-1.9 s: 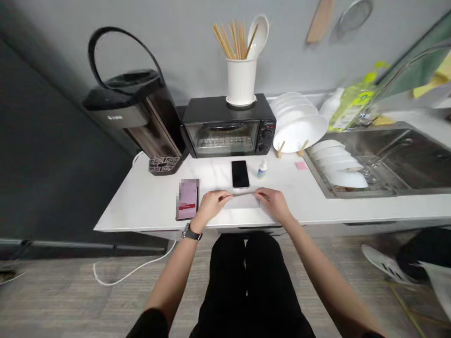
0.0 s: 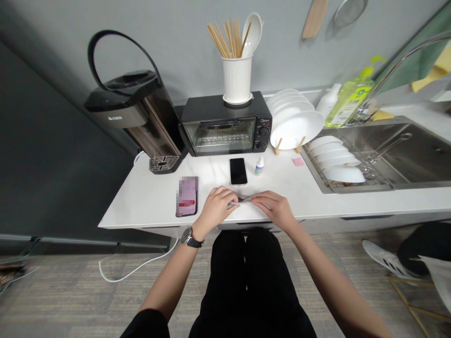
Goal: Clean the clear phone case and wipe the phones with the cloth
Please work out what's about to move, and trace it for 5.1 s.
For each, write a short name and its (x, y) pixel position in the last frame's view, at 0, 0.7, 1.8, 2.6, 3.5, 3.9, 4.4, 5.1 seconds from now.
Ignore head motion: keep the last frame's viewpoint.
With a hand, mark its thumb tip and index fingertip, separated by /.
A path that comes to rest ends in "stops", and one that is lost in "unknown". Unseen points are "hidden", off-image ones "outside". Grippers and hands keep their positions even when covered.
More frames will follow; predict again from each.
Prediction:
small white spray bottle: (259, 166) (259, 166) (259, 166) (259, 166) (252, 232) (251, 250) (255, 255) (268, 209)
left hand: (240, 207)/(237, 206) (235, 215)/(239, 202) (235, 207)/(236, 189) (236, 217)/(237, 193) (252, 226)/(238, 229) (251, 244)/(237, 248) (224, 252)/(216, 264) (218, 182)/(220, 194)
right hand: (255, 204)/(248, 203) (251, 199)/(247, 197) (240, 196)/(238, 184) (248, 204)/(247, 186) (245, 236)/(246, 230) (247, 249)/(249, 246) (268, 249)/(256, 249) (265, 198)/(258, 186)

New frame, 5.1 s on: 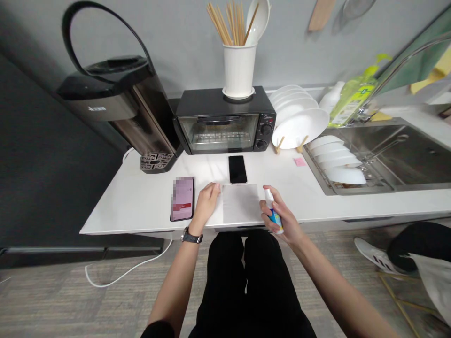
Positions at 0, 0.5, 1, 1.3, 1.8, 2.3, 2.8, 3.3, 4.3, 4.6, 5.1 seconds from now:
small white spray bottle: (273, 213) (254, 198) (254, 195) (251, 195) (245, 212) (268, 191) (288, 173) (278, 160) stops
left hand: (218, 183)/(220, 195) (208, 179)/(211, 191) (209, 180)/(214, 188) (212, 181)/(214, 185) (246, 216)/(241, 208) (273, 258)/(269, 253) (233, 204)/(234, 198) (216, 191)/(212, 182) (250, 169)/(233, 163) (232, 177)/(231, 162) (243, 177)/(245, 158)
right hand: (271, 202)/(262, 188) (252, 201)/(243, 193) (255, 198)/(246, 189) (257, 196)/(245, 190) (255, 221)/(242, 207) (265, 259)/(252, 247) (279, 179)/(296, 156) (287, 170)/(305, 156) (247, 160)/(239, 160) (246, 159)/(238, 158) (251, 150)/(243, 158)

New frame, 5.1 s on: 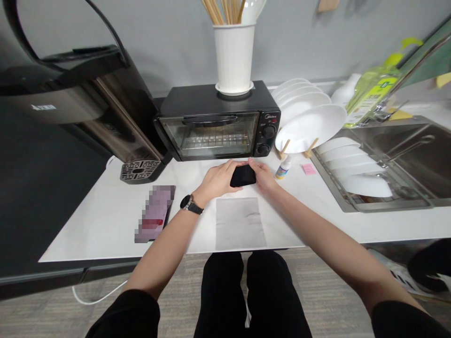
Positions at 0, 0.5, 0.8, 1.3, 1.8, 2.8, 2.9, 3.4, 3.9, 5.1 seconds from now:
black-screen smartphone: (242, 176) (243, 176) (237, 166) (239, 166) (241, 166) (240, 165) (241, 164) (241, 166) (206, 154) (238, 178)
clear phone case: (242, 176) (243, 176) (237, 166) (239, 166) (241, 166) (240, 165) (241, 165) (243, 168) (244, 175) (242, 180)
left hand: (240, 189)/(243, 166) (240, 184)/(244, 166) (238, 178)/(233, 151) (243, 178)/(234, 149) (244, 177)/(235, 149) (245, 177)/(234, 152) (245, 177)/(234, 151) (247, 177)/(236, 148) (217, 147)/(213, 136) (240, 188)/(244, 170)
right hand: (249, 157)/(240, 166) (250, 155)/(244, 168) (248, 159)/(242, 155) (252, 159)/(244, 156) (253, 157)/(245, 156) (254, 155)/(253, 166) (254, 154)/(251, 165) (254, 153)/(246, 163) (258, 154)/(251, 161) (257, 156)/(249, 164)

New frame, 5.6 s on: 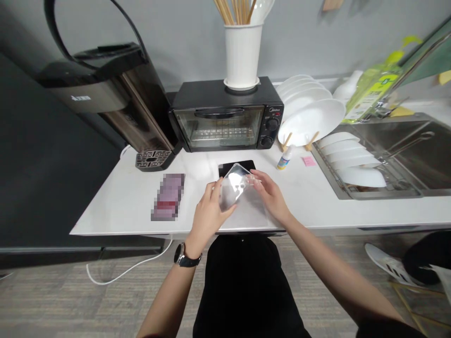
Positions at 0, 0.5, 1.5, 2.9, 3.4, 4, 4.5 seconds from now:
grey cleaning cloth: (244, 212) (274, 180) (269, 189) (265, 190) (243, 199) (235, 197) (268, 187)
clear phone case: (235, 186) (252, 189) (249, 193) (249, 193) (253, 192) (251, 189) (249, 192)
left hand: (234, 204)/(224, 178) (246, 212)/(245, 178) (243, 209)/(237, 178) (244, 210)/(240, 179) (243, 210)/(241, 180) (239, 207)/(239, 180) (243, 208)/(239, 180)
right hand: (251, 183)/(248, 174) (269, 179)/(266, 180) (272, 193)/(262, 193) (273, 192)/(259, 191) (247, 205)/(239, 205) (240, 203)/(231, 201) (266, 199)/(264, 187)

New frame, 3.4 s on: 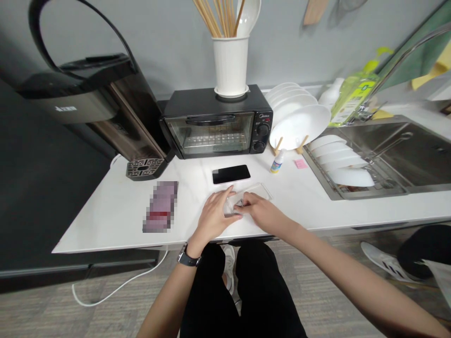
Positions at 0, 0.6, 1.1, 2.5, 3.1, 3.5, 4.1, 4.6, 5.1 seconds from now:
grey cleaning cloth: (239, 205) (230, 203) (262, 191) (230, 203) (249, 190) (247, 205) (231, 205) (252, 185) (260, 191)
right hand: (242, 210)/(234, 211) (235, 209)/(226, 207) (261, 203)/(258, 192) (230, 204)/(226, 206) (248, 190)/(244, 190) (253, 204)/(245, 207) (234, 207)/(230, 209) (252, 185)/(247, 186) (263, 193)/(257, 194)

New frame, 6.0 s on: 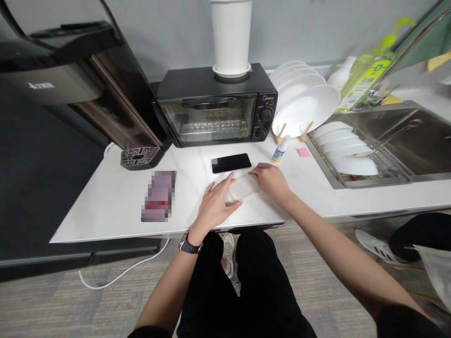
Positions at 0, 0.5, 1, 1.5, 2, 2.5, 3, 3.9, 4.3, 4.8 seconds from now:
grey cleaning cloth: (254, 174) (258, 183) (231, 196) (233, 187) (264, 176) (248, 194) (234, 192) (252, 189) (231, 193) (239, 183)
right hand: (255, 174)/(253, 176) (260, 184)/(255, 188) (234, 198)/(233, 204) (236, 188)/(232, 187) (265, 177)/(263, 180) (250, 194)/(248, 198) (238, 193)/(235, 196) (254, 190)/(252, 195) (234, 195)/(230, 199) (243, 185)/(238, 187)

